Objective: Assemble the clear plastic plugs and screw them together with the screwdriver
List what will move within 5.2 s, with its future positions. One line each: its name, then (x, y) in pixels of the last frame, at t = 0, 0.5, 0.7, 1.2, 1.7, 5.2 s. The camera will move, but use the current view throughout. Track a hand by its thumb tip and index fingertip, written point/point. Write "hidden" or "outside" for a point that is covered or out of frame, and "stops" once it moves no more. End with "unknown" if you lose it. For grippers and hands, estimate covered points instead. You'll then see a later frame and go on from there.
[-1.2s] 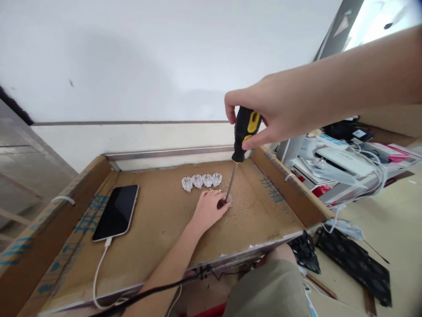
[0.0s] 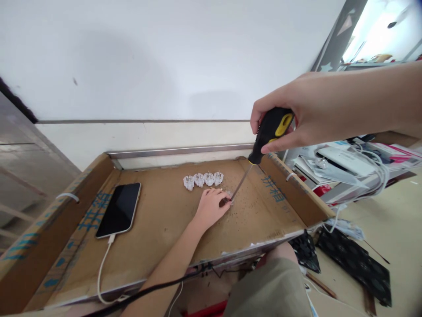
black and yellow screwdriver: (255, 157) (256, 156) (258, 155) (259, 158) (259, 156) (246, 150)
clear plastic plug shell: (229, 197) (229, 197) (229, 197) (229, 198) (228, 198) (235, 188)
left hand: (230, 202)/(230, 202) (230, 202)/(229, 202) (230, 202)/(230, 202) (230, 202)/(230, 202) (229, 202)/(230, 203) (199, 208)/(198, 198)
right hand: (264, 150)/(261, 134) (265, 150)/(262, 134) (268, 147)/(265, 131) (267, 150)/(264, 134) (268, 148)/(265, 133) (254, 145)/(243, 126)

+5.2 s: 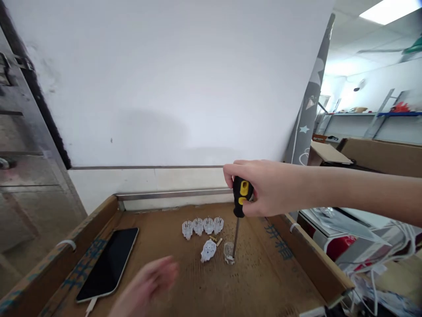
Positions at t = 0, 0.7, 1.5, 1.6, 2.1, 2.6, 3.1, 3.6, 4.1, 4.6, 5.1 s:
black and yellow screwdriver: (239, 211) (238, 206) (240, 205) (238, 205) (235, 203) (235, 205) (247, 204) (244, 201) (245, 201) (251, 208) (249, 211)
left hand: (198, 266)/(198, 252) (223, 260)/(228, 258) (224, 262)/(227, 261) (224, 262)/(227, 261) (224, 263)/(223, 260) (223, 263)/(223, 260) (224, 261)/(225, 261) (227, 260)/(226, 261) (229, 261)/(226, 261) stops
right hand: (245, 208)/(236, 190) (243, 200)/(231, 181) (244, 194)/(233, 179) (235, 191)/(237, 177) (231, 187)/(228, 170) (241, 193)/(230, 180) (244, 183)/(252, 172) (249, 193)/(243, 174) (254, 194)/(245, 178) (253, 203)/(262, 186) (248, 200)/(247, 184)

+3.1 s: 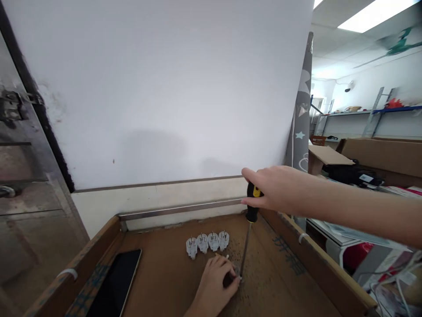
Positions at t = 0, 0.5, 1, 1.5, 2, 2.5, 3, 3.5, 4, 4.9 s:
black and yellow screwdriver: (251, 217) (249, 213) (249, 214) (256, 221) (253, 224) (302, 261) (279, 267) stops
clear plastic plug shell: (237, 274) (238, 274) (239, 277) (239, 279) (235, 274) (221, 259) (225, 257) (233, 234) (239, 238) (246, 247)
left hand: (234, 281)/(234, 281) (236, 280)/(235, 281) (239, 281)/(236, 281) (240, 282)/(236, 282) (240, 281)/(237, 281) (223, 255)/(224, 256) (224, 262)/(227, 262) (216, 255)/(219, 250) (220, 264)/(221, 262) (212, 251)/(214, 239)
right hand: (245, 197)/(253, 184) (251, 206)/(244, 186) (256, 207)/(246, 191) (256, 218)/(263, 198) (251, 215)/(248, 198) (307, 288)/(330, 284) (229, 248)/(230, 242) (235, 235)/(237, 232) (238, 237)/(239, 231) (235, 241)/(235, 236)

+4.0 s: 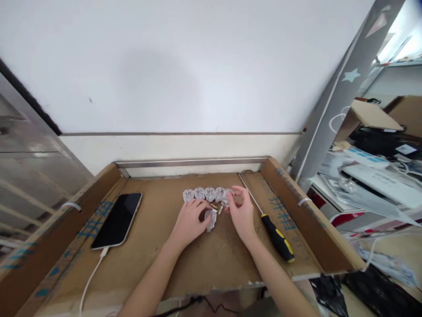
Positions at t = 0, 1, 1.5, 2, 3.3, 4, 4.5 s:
clear plastic plug shell: (228, 197) (232, 199) (231, 199) (229, 201) (220, 198) (216, 203) (217, 203)
left hand: (209, 213)/(211, 211) (197, 205)/(201, 195) unknown
right hand: (230, 193)/(232, 188) (226, 196)/(228, 191) (226, 196)/(229, 192) (226, 200)/(228, 195) (221, 197)/(220, 193) (217, 200)/(216, 196) (216, 201)/(215, 197)

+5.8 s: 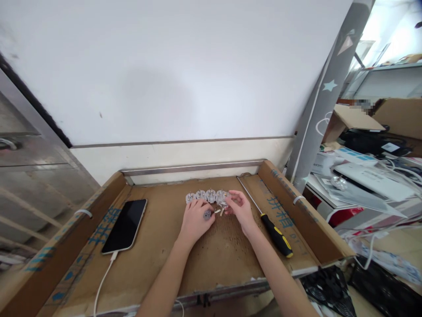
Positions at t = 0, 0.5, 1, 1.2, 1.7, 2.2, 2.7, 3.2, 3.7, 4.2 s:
left hand: (213, 214)/(213, 213) (210, 205)/(212, 202) (212, 206)/(217, 204) (211, 206)/(217, 205) (215, 208)/(219, 203) (220, 210)/(221, 209) (215, 203)/(218, 198) (216, 203)/(218, 201) (214, 202)/(214, 196) (215, 204)/(217, 197)
right hand: (229, 195)/(227, 193) (223, 199)/(223, 196) (222, 200)/(220, 197) (221, 200)/(220, 197) (227, 196)/(226, 194) (234, 193)/(234, 191) (221, 199)/(220, 196) (220, 202)/(218, 195) stops

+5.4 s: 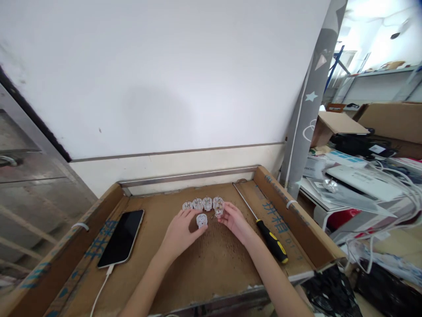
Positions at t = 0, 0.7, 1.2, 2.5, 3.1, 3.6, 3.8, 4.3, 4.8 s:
clear plastic plug shell: (219, 208) (218, 211) (215, 213) (215, 210) (215, 212) (213, 211) (214, 210) (215, 209) (198, 205)
white plug body: (202, 221) (215, 211) (213, 214) (210, 207) (214, 208) (213, 206) (213, 207) (215, 207) (198, 203)
left hand: (205, 224)/(204, 211) (214, 222)/(218, 204) (214, 225)/(216, 206) (211, 213)/(210, 204) (211, 209)/(213, 205) (210, 210)/(212, 204) (211, 210)/(213, 205) (210, 212)/(215, 202) (196, 203)/(195, 197)
right hand: (222, 204)/(217, 205) (222, 206)/(221, 207) (219, 210)/(218, 210) (217, 210)/(216, 207) (217, 209)/(216, 206) (216, 210)/(215, 206) (216, 211)/(215, 207) (217, 210)/(214, 206) (267, 247)/(268, 231)

